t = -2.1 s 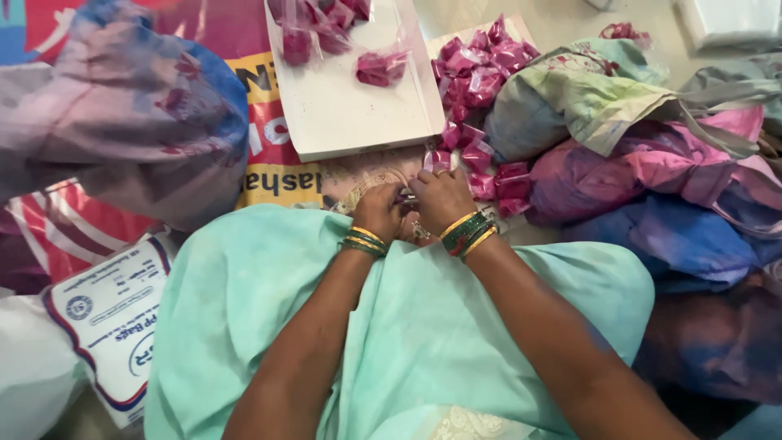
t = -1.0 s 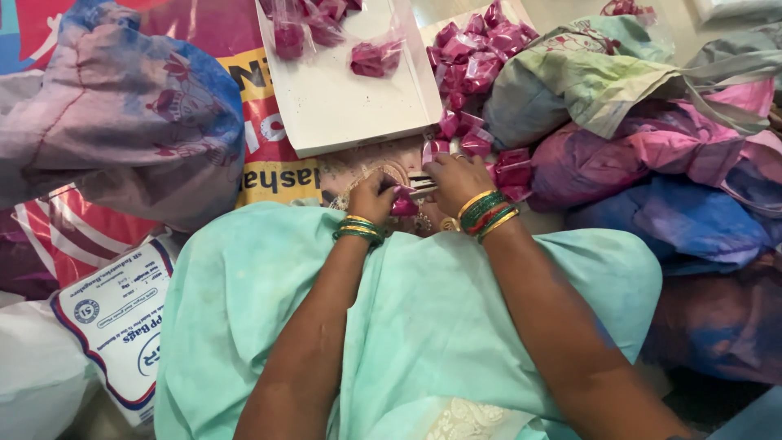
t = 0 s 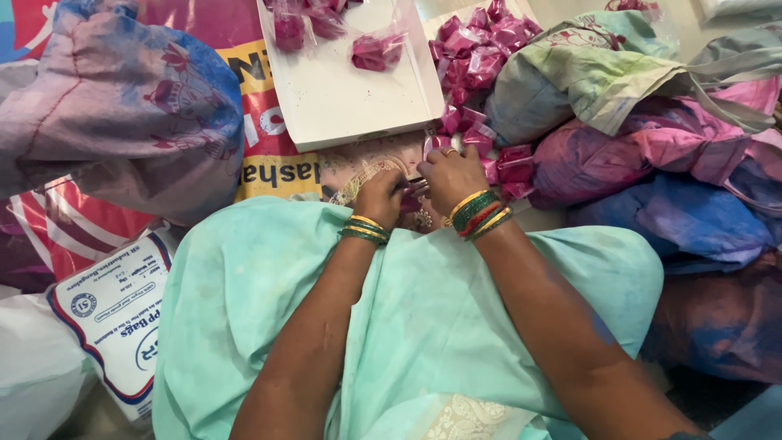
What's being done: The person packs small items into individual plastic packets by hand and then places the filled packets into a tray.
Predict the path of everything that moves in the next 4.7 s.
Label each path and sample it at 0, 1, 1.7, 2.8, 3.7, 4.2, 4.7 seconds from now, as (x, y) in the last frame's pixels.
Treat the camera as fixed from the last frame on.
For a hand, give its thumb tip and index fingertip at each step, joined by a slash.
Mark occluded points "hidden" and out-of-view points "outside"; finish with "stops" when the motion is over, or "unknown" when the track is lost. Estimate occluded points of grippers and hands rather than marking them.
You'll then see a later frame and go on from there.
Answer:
small metal and white stapler: (417, 185) (412, 187) (430, 174) (421, 165) (410, 204) (418, 208) (418, 208)
folded packet of magenta powder: (407, 199) (402, 194) (399, 196) (357, 173) (366, 172) (392, 177) (397, 181)
left hand: (402, 190)/(402, 180) (410, 198)/(404, 178) (398, 193)/(394, 178) (349, 162)/(347, 166) (361, 162)/(357, 166) (386, 162)/(388, 167) (383, 158)/(392, 166)
right hand: (428, 198)/(424, 173) (428, 193)/(419, 176) (418, 199)/(432, 163) (434, 182)/(415, 143) (411, 213)/(420, 195) (417, 154)/(409, 153) (410, 168)/(408, 166)

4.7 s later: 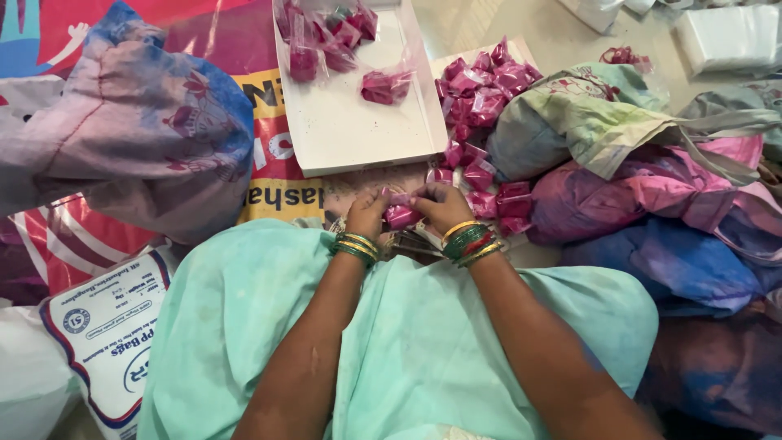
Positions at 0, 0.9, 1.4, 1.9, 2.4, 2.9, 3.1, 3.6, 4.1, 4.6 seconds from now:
small metal and white stapler: (418, 242) (418, 242) (418, 242) (418, 242) (418, 242) (418, 242) (418, 242) (410, 220) (434, 229) (434, 229)
folded packet of magenta powder: (400, 213) (405, 217) (407, 218) (397, 211) (400, 198) (490, 166) hidden hidden hidden hidden
left hand: (387, 190)/(395, 197) (401, 210)/(401, 204) (404, 210)/(401, 204) (379, 186)/(390, 199) (395, 198)/(397, 199) (358, 186)/(349, 188) (357, 187)/(347, 188) (361, 190)/(350, 189) (370, 186)/(358, 184) (379, 185)/(370, 184)
right hand: (413, 201)/(411, 199) (408, 209)/(410, 205) (411, 208)/(411, 203) (412, 206)/(409, 195) (403, 203)/(407, 198) (500, 161)/(513, 165) (464, 180)/(473, 175) (407, 236)/(415, 205) (422, 152)/(427, 146) (409, 91)/(411, 87)

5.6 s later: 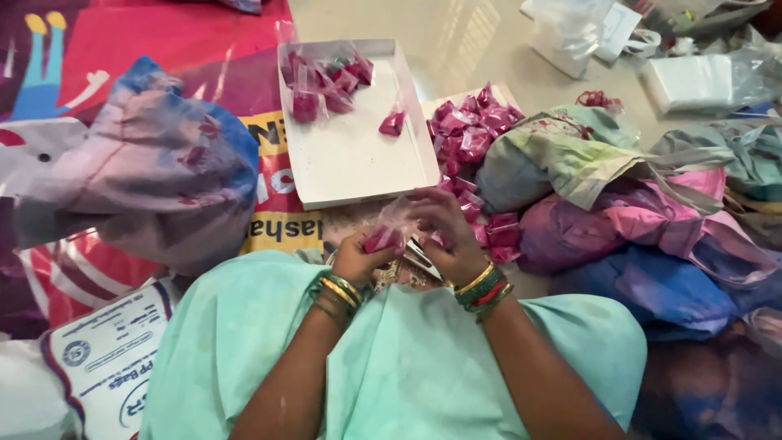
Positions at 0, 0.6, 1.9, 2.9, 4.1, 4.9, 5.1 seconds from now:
left hand: (399, 252)/(394, 235) (398, 252)/(394, 229) (394, 256)/(393, 231) (379, 268)/(387, 231) (361, 236)/(366, 235) (398, 255)/(380, 210) (398, 255)/(381, 207)
right hand: (427, 241)/(412, 215) (416, 235)/(416, 218) (421, 244)/(417, 234) (401, 253)/(399, 249) (395, 245)/(398, 239) (407, 236)/(405, 227) (410, 230)/(406, 228)

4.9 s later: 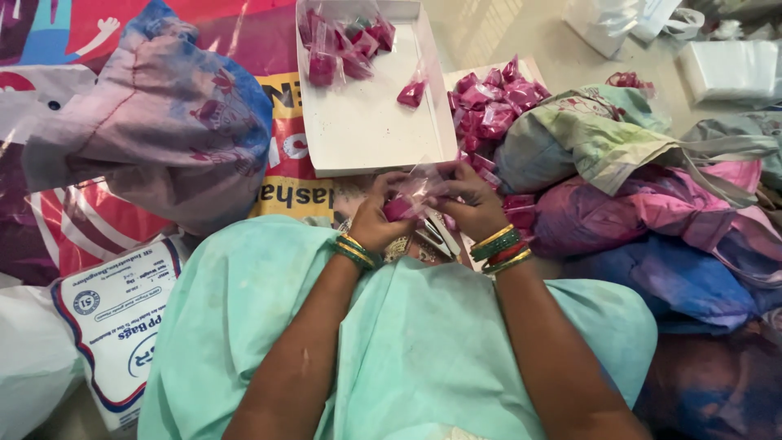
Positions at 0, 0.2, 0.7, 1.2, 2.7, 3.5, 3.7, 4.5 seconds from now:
open clear packet of magenta powder: (404, 204) (409, 205) (413, 208) (413, 205) (423, 216) (429, 221) (425, 233) (416, 229)
left hand: (419, 224)/(405, 176) (420, 224)/(407, 173) (421, 223)/(413, 192) (418, 220)/(418, 200) (416, 206)/(406, 203) (419, 210)/(414, 192) (429, 216)/(433, 205) (418, 201)/(427, 197)
right hand: (431, 205)/(430, 195) (435, 198)/(431, 196) (433, 191)/(434, 185) (447, 180)/(439, 190) (441, 189)/(442, 183) (439, 190)/(443, 183) (432, 201)/(435, 193) (453, 193)/(452, 188)

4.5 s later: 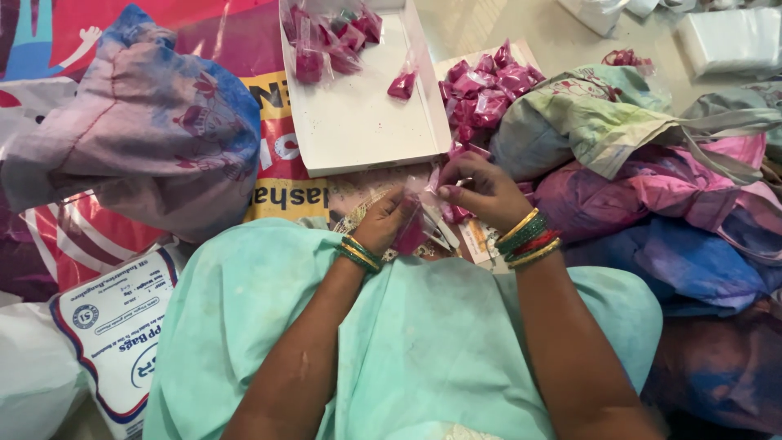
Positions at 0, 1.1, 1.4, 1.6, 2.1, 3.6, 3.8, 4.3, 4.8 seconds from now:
open clear packet of magenta powder: (411, 230) (393, 210) (395, 210) (394, 212) (400, 209) (407, 211) (405, 212) (404, 212) (415, 203)
left hand: (410, 201)/(421, 196) (364, 183)/(382, 177) (368, 191)/(384, 186) (370, 192)/(384, 178) (380, 190)/(394, 167) (377, 175)/(367, 178) (378, 172)/(369, 179) (367, 182)/(364, 185) (382, 192)/(377, 185)
right hand: (443, 193)/(443, 187) (395, 224)/(408, 195) (394, 227)/(398, 206) (401, 222)/(402, 204) (410, 214)/(410, 202) (409, 223)/(410, 200) (408, 225)/(408, 204) (408, 226)/(403, 206) (416, 212)/(424, 196)

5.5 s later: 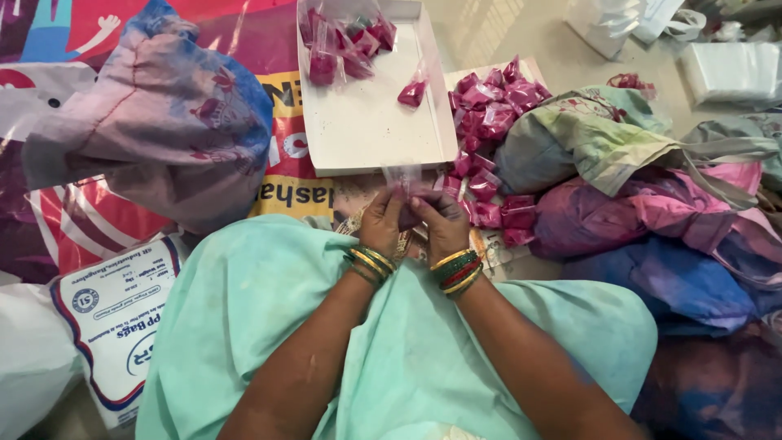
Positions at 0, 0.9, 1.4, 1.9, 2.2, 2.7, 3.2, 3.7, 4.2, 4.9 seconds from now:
open clear packet of magenta powder: (407, 205) (413, 204) (415, 204) (413, 205) (414, 206) (413, 208) (415, 214) stops
left hand: (397, 194)/(407, 187) (410, 195)/(395, 177) (414, 200)/(407, 188) (410, 198)/(408, 197) (405, 195)/(406, 196) (406, 196)/(403, 194) (415, 203)/(414, 196) (417, 205)/(415, 198) stops
right hand: (418, 201)/(419, 195) (425, 198)/(433, 193) (430, 196)/(438, 191) (431, 195)/(439, 190) (430, 198)/(440, 190) (425, 195)/(440, 179) (427, 206)/(424, 194) (454, 184)/(451, 166) (447, 188)/(452, 181) (427, 192)/(433, 185)

